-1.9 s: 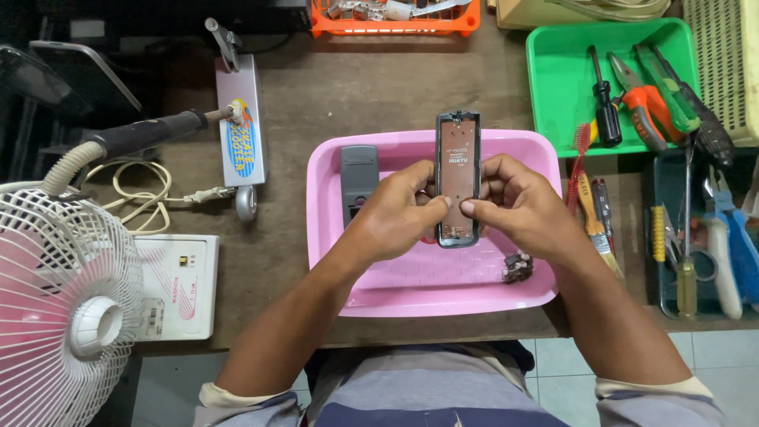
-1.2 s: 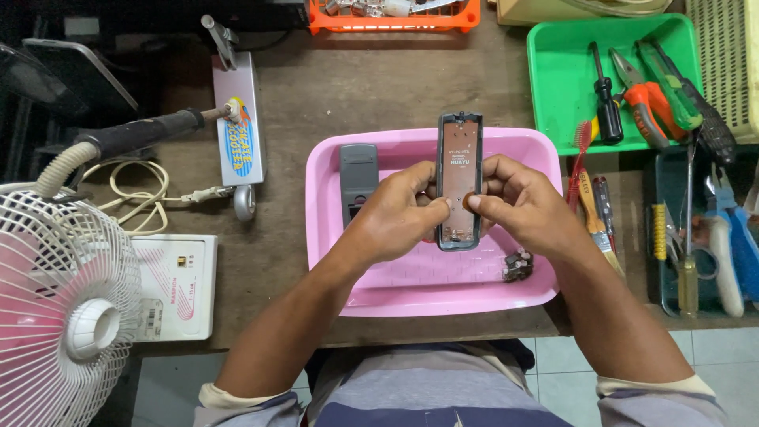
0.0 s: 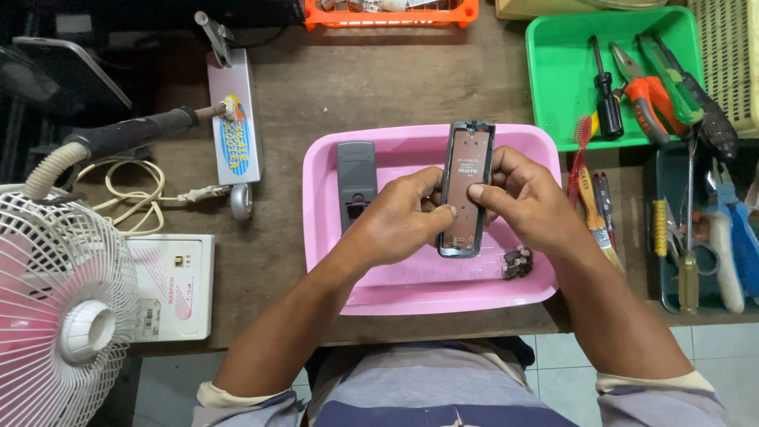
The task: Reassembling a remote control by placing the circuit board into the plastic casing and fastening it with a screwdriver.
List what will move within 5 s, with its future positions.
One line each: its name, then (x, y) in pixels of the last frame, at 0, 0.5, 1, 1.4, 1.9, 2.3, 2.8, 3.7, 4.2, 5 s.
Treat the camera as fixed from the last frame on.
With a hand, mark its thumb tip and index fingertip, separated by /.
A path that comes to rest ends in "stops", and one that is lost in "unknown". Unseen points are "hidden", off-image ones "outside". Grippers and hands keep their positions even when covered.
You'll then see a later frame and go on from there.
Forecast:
dark remote front casing with keypad: (466, 190) (465, 190) (465, 191) (463, 192) (452, 188) (446, 178) (445, 182) (457, 206) (458, 207) (445, 182)
green and brown circuit board: (466, 190) (465, 190) (465, 191) (463, 192) (452, 188) (446, 177) (445, 181) (458, 205) (459, 205) (445, 181)
wooden paintbrush with red tip: (594, 219) (594, 219) (594, 219) (594, 219) (594, 219) (594, 219) (590, 215) (534, 161) (551, 157) (597, 237)
left hand: (449, 210)/(460, 199) (448, 209)/(460, 198) (447, 200)/(460, 186) (447, 198)/(463, 188) (448, 184)/(455, 174) (443, 178)/(449, 162) (443, 181)/(446, 174) (452, 205)/(460, 197) (452, 206)/(454, 206) (440, 179)/(448, 174)
right hand: (470, 189)/(467, 176) (469, 189)/(468, 178) (470, 189)/(472, 179) (469, 191)/(471, 180) (474, 190)/(468, 176) (604, 191)/(611, 195) (586, 216)/(606, 220) (516, 178)/(523, 164) (538, 141)/(571, 136) (595, 228)/(617, 215)

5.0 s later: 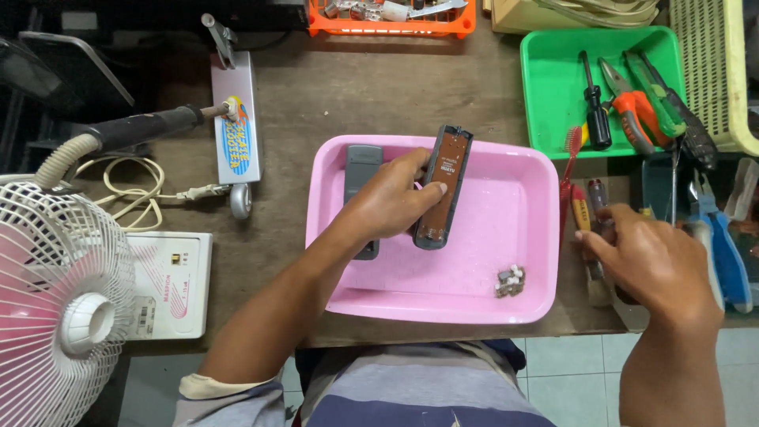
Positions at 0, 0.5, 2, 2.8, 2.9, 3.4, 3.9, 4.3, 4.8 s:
dark remote front casing with keypad: (444, 187) (440, 178) (408, 147) (431, 177) (433, 177) (420, 166) (425, 167) (422, 164) (418, 164)
green and brown circuit board: (444, 186) (439, 177) (405, 147) (429, 177) (432, 176) (421, 165) (427, 166) (431, 163) (437, 163)
pink plastic tray: (432, 229) (439, 244) (403, 170) (419, 197) stops
left hand: (438, 184)/(446, 180) (437, 177)/(429, 180) (404, 149)/(409, 135) (426, 176)/(429, 169) (430, 176)/(429, 171) (420, 167)/(421, 160) (422, 158)/(425, 159) (419, 150)/(427, 159) (403, 149)/(417, 156)
right hand: (586, 235)/(606, 223) (513, 198)/(521, 163) (465, 84)/(469, 89) (487, 127)/(477, 109) (495, 121)/(487, 102) (432, 213)/(425, 204) (436, 216)/(430, 211) (448, 212)/(437, 206) (466, 201)/(459, 195)

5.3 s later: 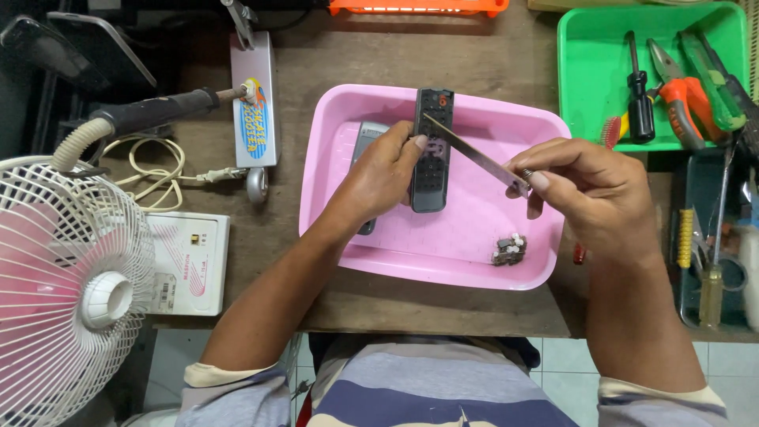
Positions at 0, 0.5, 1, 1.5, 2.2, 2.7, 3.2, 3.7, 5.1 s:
green and brown circuit board: (477, 155) (530, 120) (514, 130) (463, 151) (429, 189) (426, 200) (429, 176) (426, 177) (440, 162)
left hand: (420, 136)/(427, 151) (422, 142)/(422, 113) (415, 126)/(436, 105) (400, 140)/(408, 136) (399, 146)/(412, 116) (395, 146)/(423, 127) (423, 176)/(419, 180) (403, 150)/(412, 184) (431, 182)/(431, 211)
right hand: (531, 177)/(521, 165) (600, 129)/(595, 124) (592, 129)/(574, 127) (531, 137)/(509, 137) (471, 219)/(459, 221) (460, 235)/(449, 243) (459, 218)/(455, 223) (459, 215)/(456, 222) (458, 209)/(459, 210)

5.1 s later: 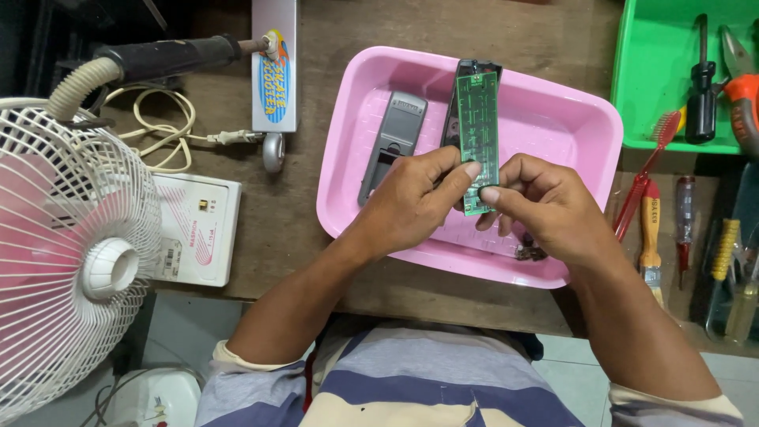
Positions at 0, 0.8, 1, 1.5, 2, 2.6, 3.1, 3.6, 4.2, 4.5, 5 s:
green and brown circuit board: (479, 142) (475, 144) (473, 147) (490, 128) (494, 125) (497, 127) (497, 126) (499, 128) (466, 166) (455, 186) (454, 188)
left hand: (470, 164)/(465, 196) (463, 167)/(458, 193) (463, 167)/(459, 195) (478, 194)/(469, 183) (470, 190)/(468, 193) (466, 185)/(468, 192) (464, 186)/(466, 192) (464, 181)/(468, 195) (452, 159)/(452, 175) (434, 139)/(437, 151) (429, 132)/(435, 147)
right hand: (490, 196)/(491, 197) (494, 195)/(487, 200) (495, 192)/(482, 201) (500, 180)/(491, 184) (500, 176)/(495, 184) (494, 194)/(492, 187) (495, 190)/(490, 184) (495, 186)/(491, 188) (482, 218)/(477, 222) (474, 229)/(470, 238) (476, 230)/(470, 238)

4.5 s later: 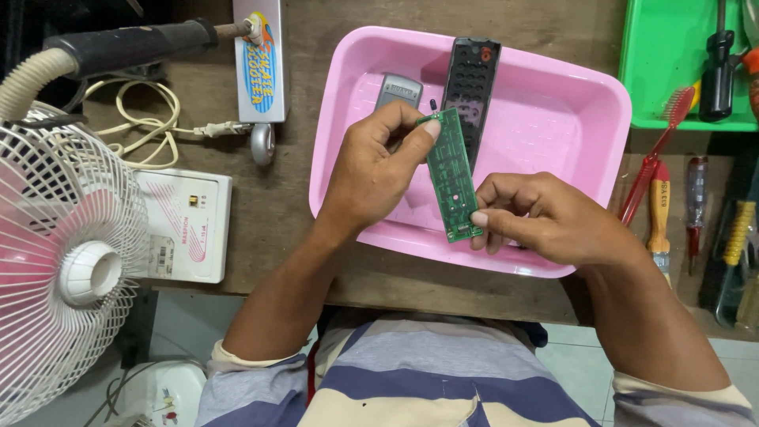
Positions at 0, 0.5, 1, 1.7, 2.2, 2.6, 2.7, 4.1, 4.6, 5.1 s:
green and brown circuit board: (451, 176) (450, 178) (448, 177) (448, 177) (544, 86) (513, 102) stops
left hand: (429, 125)/(432, 138) (423, 118)/(430, 134) (412, 118)/(429, 140) (410, 122)/(427, 139) (428, 122)/(421, 148) (388, 125)/(414, 123) (378, 133)/(400, 126) (567, 342)/(612, 301) (484, 280)/(485, 317) (445, 101)/(441, 58)
right hand: (473, 220)/(468, 228) (475, 221)/(469, 228) (475, 222)/(468, 229) (475, 219)/(470, 228) (541, 145)/(546, 157) (524, 155)/(514, 152) (520, 157)/(513, 147) (722, 311)/(626, 229) (631, 202)/(602, 211) (539, 119)/(537, 116)

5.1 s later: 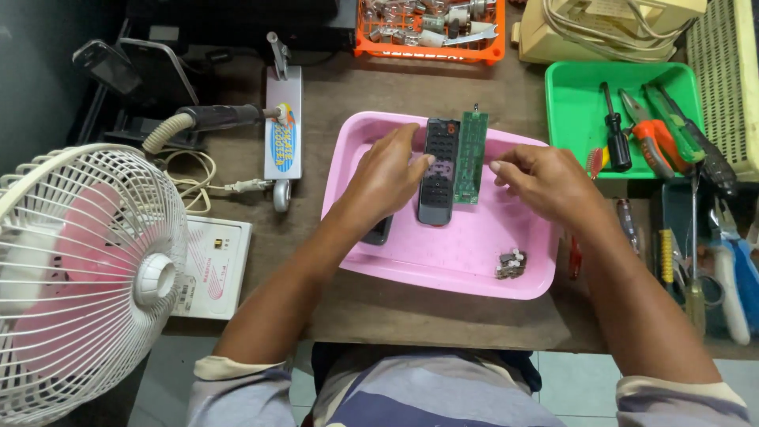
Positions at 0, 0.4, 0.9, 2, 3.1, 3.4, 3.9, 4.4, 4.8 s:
dark remote front casing with keypad: (439, 172) (440, 170) (435, 168) (452, 181) (448, 178) stops
green and brown circuit board: (470, 158) (472, 155) (484, 153) (465, 163) (451, 173) (451, 172) (447, 171) stops
left hand: (426, 160)/(420, 131) (433, 163)/(424, 140) (424, 161)/(423, 144) (452, 178)/(443, 160) (439, 167)/(441, 150) stops
right hand: (496, 170)/(495, 169) (484, 174)/(480, 168) (493, 171)/(495, 173) (465, 192)/(471, 180) (484, 226)/(476, 184) (487, 226)/(480, 208) (481, 223)/(473, 208) (480, 226)/(471, 215) (484, 231)/(474, 223)

